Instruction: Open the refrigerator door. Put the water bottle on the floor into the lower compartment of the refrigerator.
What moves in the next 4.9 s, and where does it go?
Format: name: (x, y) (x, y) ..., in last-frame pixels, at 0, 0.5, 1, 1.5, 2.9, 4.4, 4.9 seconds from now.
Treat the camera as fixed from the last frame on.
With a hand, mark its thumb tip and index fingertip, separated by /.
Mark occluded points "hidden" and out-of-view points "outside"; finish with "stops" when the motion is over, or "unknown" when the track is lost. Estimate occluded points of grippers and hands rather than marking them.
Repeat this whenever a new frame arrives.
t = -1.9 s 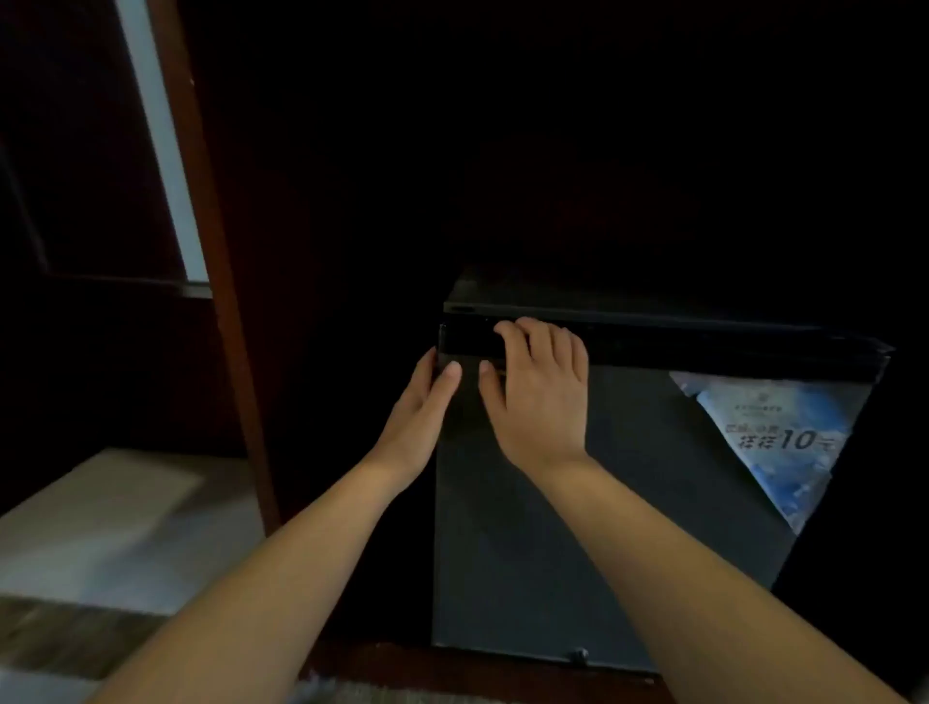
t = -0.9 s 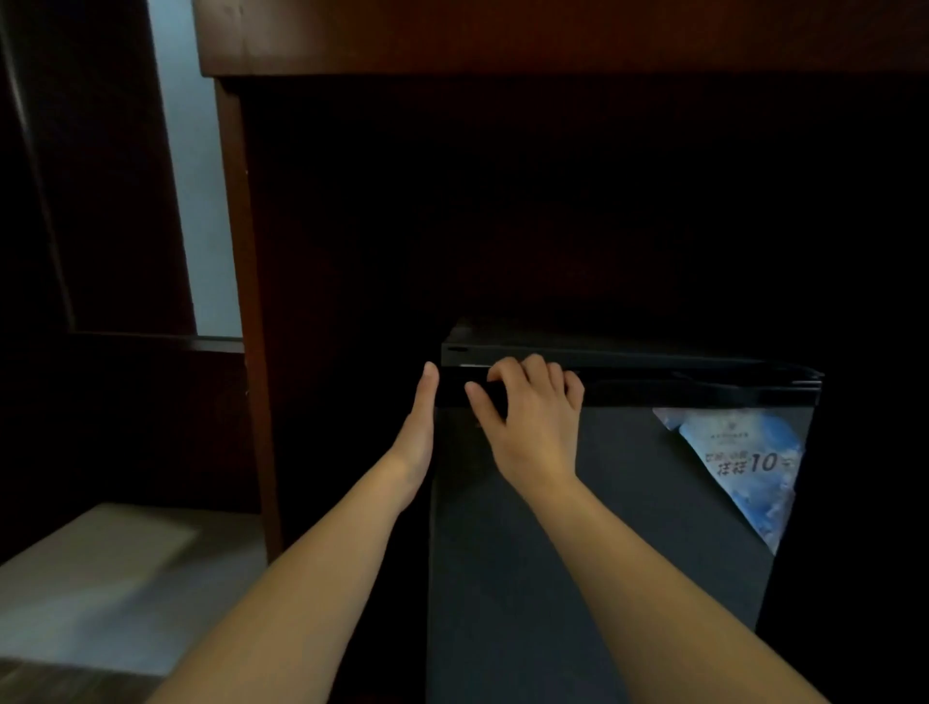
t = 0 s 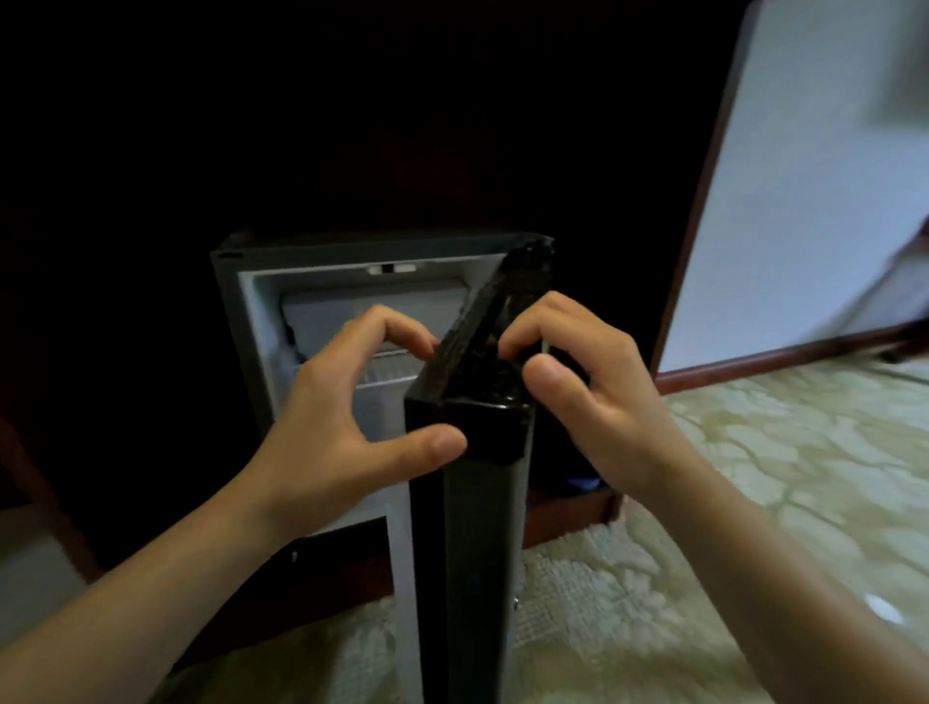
dark mini refrigerator door: (476, 501) (724, 500) (722, 443) (695, 422) hidden (538, 473) (538, 473)
clear water bottle with white cap: hidden hidden hidden hidden outside (294, 523) (337, 481)
left hand: (467, 421)/(440, 356) (928, 449)/(787, 370) outside/(881, 329) (800, 389)/(782, 325) outside (315, 528)/(291, 500) (358, 478)/(341, 464)
right hand: (524, 334)/(498, 360) outside/(854, 344) outside (840, 314)/(850, 288) outside (287, 457)/(298, 469) (338, 466)/(335, 464)

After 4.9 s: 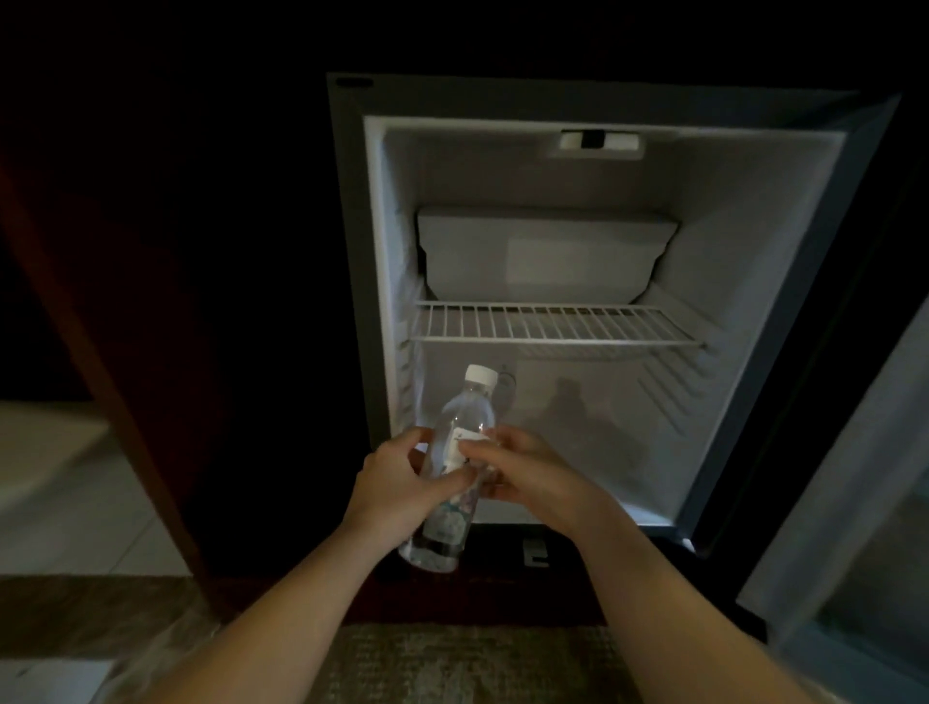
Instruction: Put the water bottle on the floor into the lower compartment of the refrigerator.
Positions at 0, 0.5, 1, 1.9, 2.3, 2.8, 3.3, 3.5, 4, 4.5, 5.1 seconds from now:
clear water bottle with white cap: (453, 469) (482, 436) (470, 400) (444, 380) stops
clear water bottle with white cap: outside outside outside outside outside outside outside outside outside (243, 692) (420, 485)
left hand: (484, 472)/(461, 443) (415, 435)/(383, 427) (403, 402)/(369, 410) (405, 410)/(371, 418) (398, 408)/(366, 415) (288, 579)/(286, 560) outside outside outside/(38, 690) (258, 631)/(264, 607) (414, 419)/(398, 397)
right hand: (455, 445)/(452, 440) (476, 412)/(479, 416) (457, 379)/(482, 379) (434, 387)/(460, 352) (450, 415)/(448, 424) (345, 568)/(358, 581) outside outside outside outside/(267, 588) (388, 486)/(436, 438)

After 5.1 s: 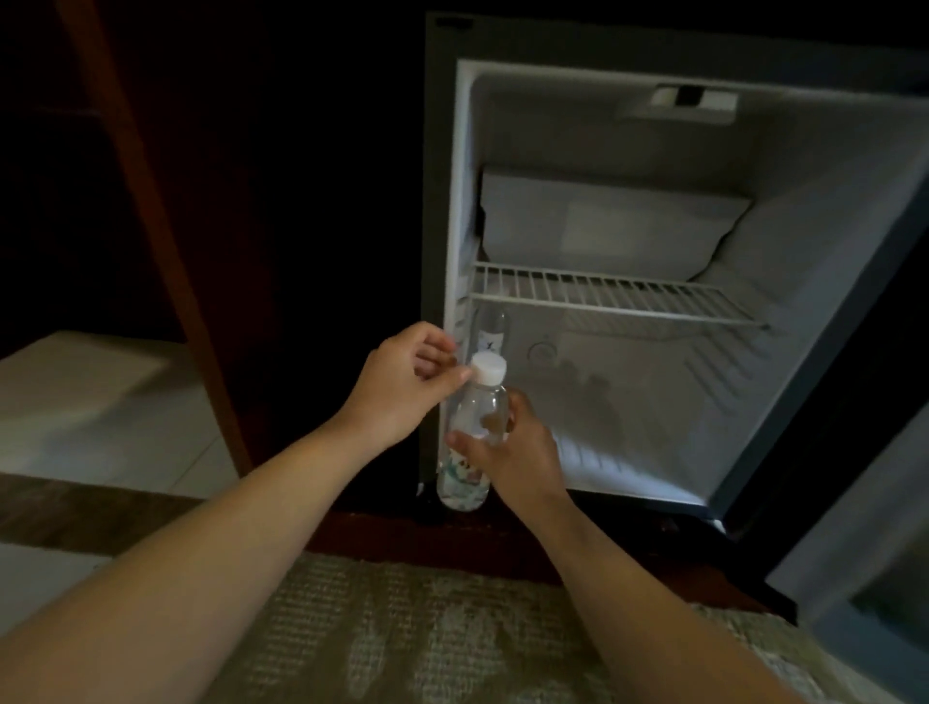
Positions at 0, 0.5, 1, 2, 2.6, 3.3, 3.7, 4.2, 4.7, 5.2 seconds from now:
clear water bottle with white cap: (473, 433) (518, 386) (483, 361) stops
clear water bottle with white cap: outside outside outside outside outside outside outside (386, 593) (467, 474) (548, 393)
left hand: (473, 370)/(458, 348) (465, 338)/(420, 330) (463, 346)/(427, 340) (446, 414)/(416, 391) (257, 670)/(250, 657) outside outside (389, 655)/(376, 601) (482, 502)/(463, 476) (472, 374)/(412, 345)
right hand: (441, 432)/(485, 394) (492, 376)/(532, 359) (465, 357)/(496, 339) (468, 422)/(465, 424) (347, 665)/(348, 662) outside outside (428, 477)/(423, 496) (476, 446)/(475, 443) (535, 375)/(559, 373)

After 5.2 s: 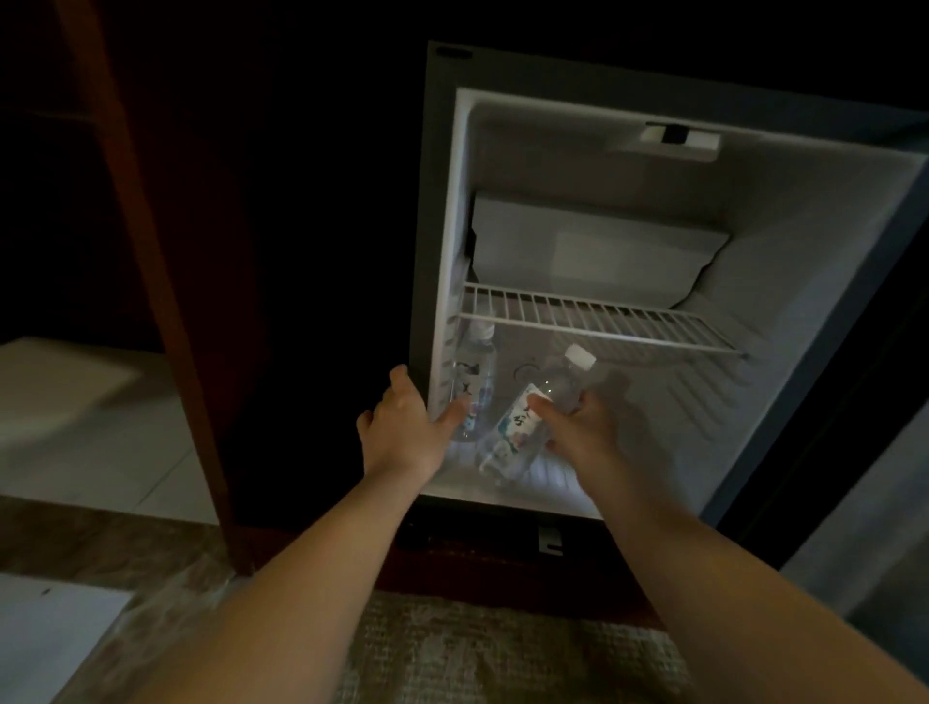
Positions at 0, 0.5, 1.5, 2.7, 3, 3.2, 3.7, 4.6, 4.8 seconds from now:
clear water bottle with white cap: (534, 415) (538, 387) (515, 370) stops
clear water bottle with white cap: outside outside outside outside outside outside outside outside (296, 628)
left hand: (459, 394)/(399, 363) (438, 378)/(404, 368) (441, 374)/(407, 370) (190, 610)/(184, 590) outside outside outside (224, 635)/(174, 627) (329, 565)/(270, 563)
right hand: (522, 397)/(545, 395) (528, 376)/(560, 357) (506, 376)/(518, 347) (266, 601)/(268, 605) (123, 678)/(110, 689) outside outside outside/(215, 616) (288, 650)/(313, 555)

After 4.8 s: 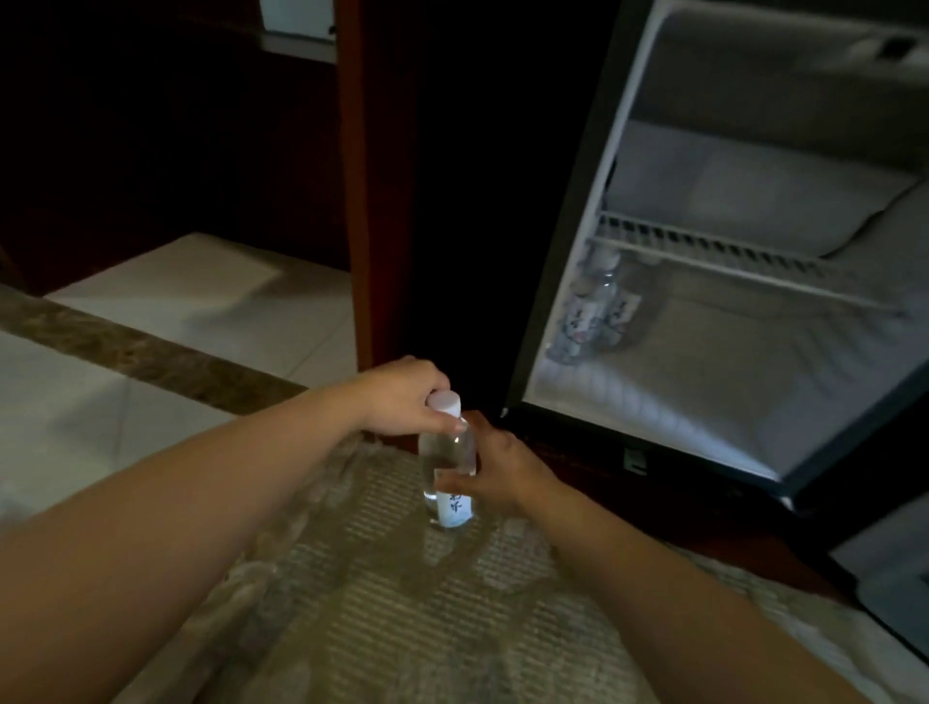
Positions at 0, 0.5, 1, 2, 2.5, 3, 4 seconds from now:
clear water bottle with white cap: (447, 460) (594, 366) (639, 337) (627, 322) stops
left hand: (467, 426)/(426, 414) (593, 314)/(563, 303) (559, 312)/(525, 306) (543, 347)/(516, 328) (411, 492)/(405, 476) (228, 678)/(255, 631) outside
right hand: (432, 480)/(447, 422) (580, 365)/(606, 328) (622, 340)/(645, 320) (594, 357)/(619, 350) (467, 480)/(467, 465) outside/(298, 666) outside/(321, 701)

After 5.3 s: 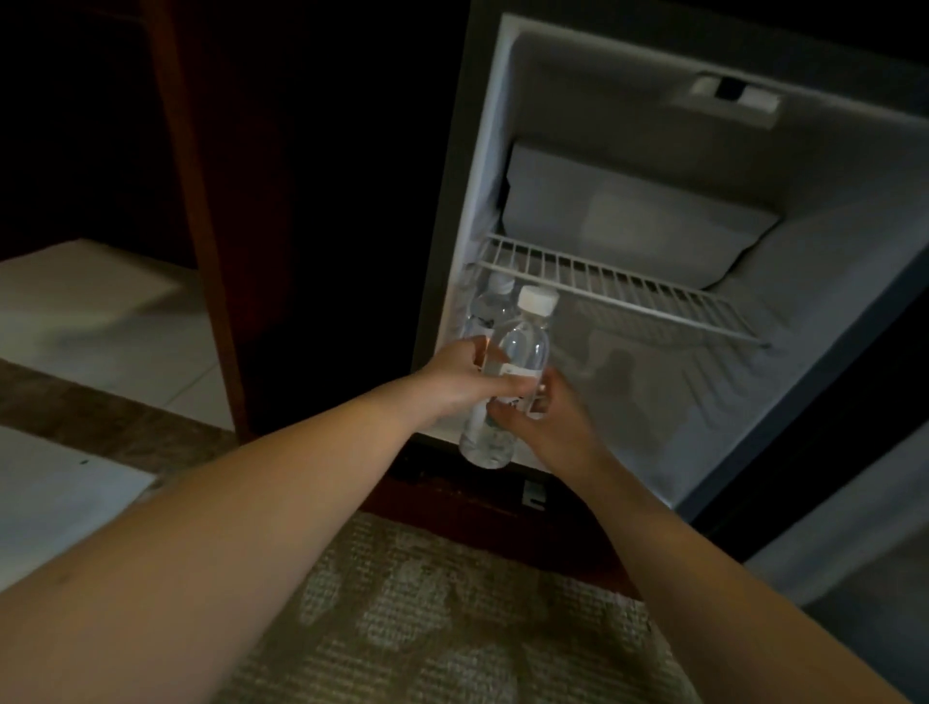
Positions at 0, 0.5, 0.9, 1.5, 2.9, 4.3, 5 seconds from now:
clear water bottle with white cap: (508, 379) (580, 384) (579, 363) (571, 325) hidden hidden (531, 333)
clear water bottle with white cap: outside outside outside outside outside outside (252, 457)
left hand: (536, 381)/(518, 362) (483, 322)/(421, 288) (456, 303)/(421, 283) (459, 304)/(426, 276) (5, 559)/(21, 516) outside (243, 423)/(239, 393)
right hand: (490, 402)/(508, 368) (550, 401)/(570, 389) (559, 373)/(587, 367) (553, 350)/(580, 337) (149, 515)/(159, 531) outside (215, 484)/(249, 430)

